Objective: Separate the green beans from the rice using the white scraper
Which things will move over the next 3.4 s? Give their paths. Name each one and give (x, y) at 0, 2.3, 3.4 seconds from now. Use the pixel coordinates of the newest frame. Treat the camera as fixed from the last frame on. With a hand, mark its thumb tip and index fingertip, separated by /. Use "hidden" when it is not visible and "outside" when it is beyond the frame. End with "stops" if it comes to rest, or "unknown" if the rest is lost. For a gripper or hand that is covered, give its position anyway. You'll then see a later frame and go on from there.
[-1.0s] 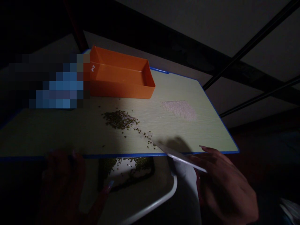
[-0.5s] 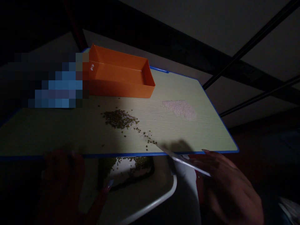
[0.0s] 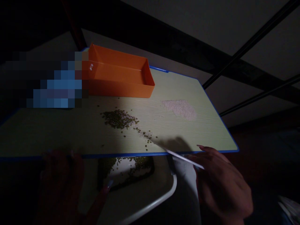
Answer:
white plastic scraper: (181, 157) (177, 158) (180, 165)
right hand: (199, 168)/(190, 160) (196, 170)/(184, 165) (204, 177)/(191, 171)

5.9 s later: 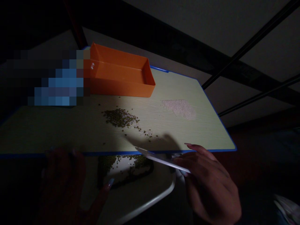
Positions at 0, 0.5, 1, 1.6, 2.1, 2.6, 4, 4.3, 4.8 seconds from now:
white plastic scraper: (164, 161) (175, 161) (187, 150) (178, 150) (177, 158) (181, 146) (182, 157) (180, 163) (177, 163)
right hand: (190, 169)/(175, 166) (198, 173)/(185, 169) (202, 163)/(194, 158) (195, 164)/(186, 158) (200, 169)/(187, 165) (197, 160)/(188, 150) (201, 169)/(190, 163) (201, 170)/(187, 169) (198, 172)/(185, 169)

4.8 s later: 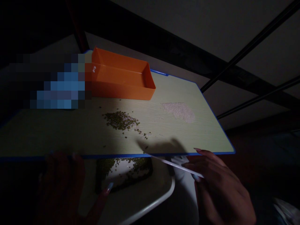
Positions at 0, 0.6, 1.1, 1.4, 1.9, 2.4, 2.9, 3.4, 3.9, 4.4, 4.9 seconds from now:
white plastic scraper: (177, 166) (178, 156) (168, 148) (177, 151) (178, 156) (184, 156) (184, 162) (182, 161) (178, 162) (175, 165) (194, 163)
left hand: (104, 187)/(80, 159) (101, 186)/(79, 162) (97, 188)/(74, 166) (91, 182)/(72, 159) (101, 184)/(77, 157) (100, 184)/(78, 158) (102, 185)/(79, 160) (98, 184)/(76, 159) (100, 183)/(79, 158) (101, 186)/(77, 159) (102, 185)/(75, 159)
right hand: (199, 175)/(185, 172) (201, 185)/(198, 176) (184, 163)/(181, 162) (194, 152)/(184, 155) (199, 160)/(184, 158) (203, 161)/(191, 157) (202, 165)/(190, 164) (200, 166)/(191, 164) (197, 165)/(186, 163) (194, 169)/(184, 167) (214, 173)/(209, 174)

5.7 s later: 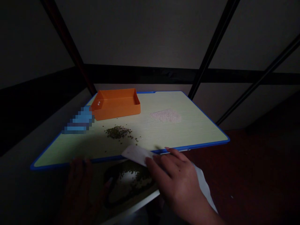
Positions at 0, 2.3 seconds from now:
white plastic scraper: (141, 156) (154, 137)
right hand: (156, 166)/(147, 162) (167, 147)/(158, 142)

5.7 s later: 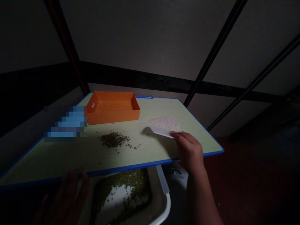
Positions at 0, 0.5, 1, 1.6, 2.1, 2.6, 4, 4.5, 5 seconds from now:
white plastic scraper: (163, 133) (153, 150) (171, 155) (163, 154) (158, 149) (153, 150) (164, 148) (156, 147) (163, 145)
right hand: (176, 139)/(168, 135) (172, 152)/(162, 151) (180, 149)/(178, 143) (170, 145)/(167, 142) (167, 141)/(165, 138) (162, 141)/(159, 138) (172, 139)/(171, 137) (164, 139)/(163, 136) (171, 137)/(171, 135)

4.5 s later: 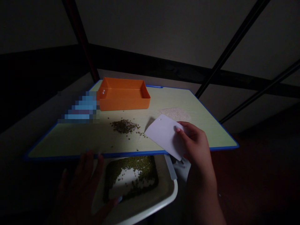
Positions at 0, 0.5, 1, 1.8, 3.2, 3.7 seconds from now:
white plastic scraper: (166, 136) (173, 135) (162, 130) (188, 134) (165, 145) (164, 145)
right hand: (176, 128)/(174, 126) (183, 127)/(182, 125) (171, 124)/(169, 121) (200, 143)/(199, 137) (185, 157)/(176, 146) (184, 155)/(176, 147)

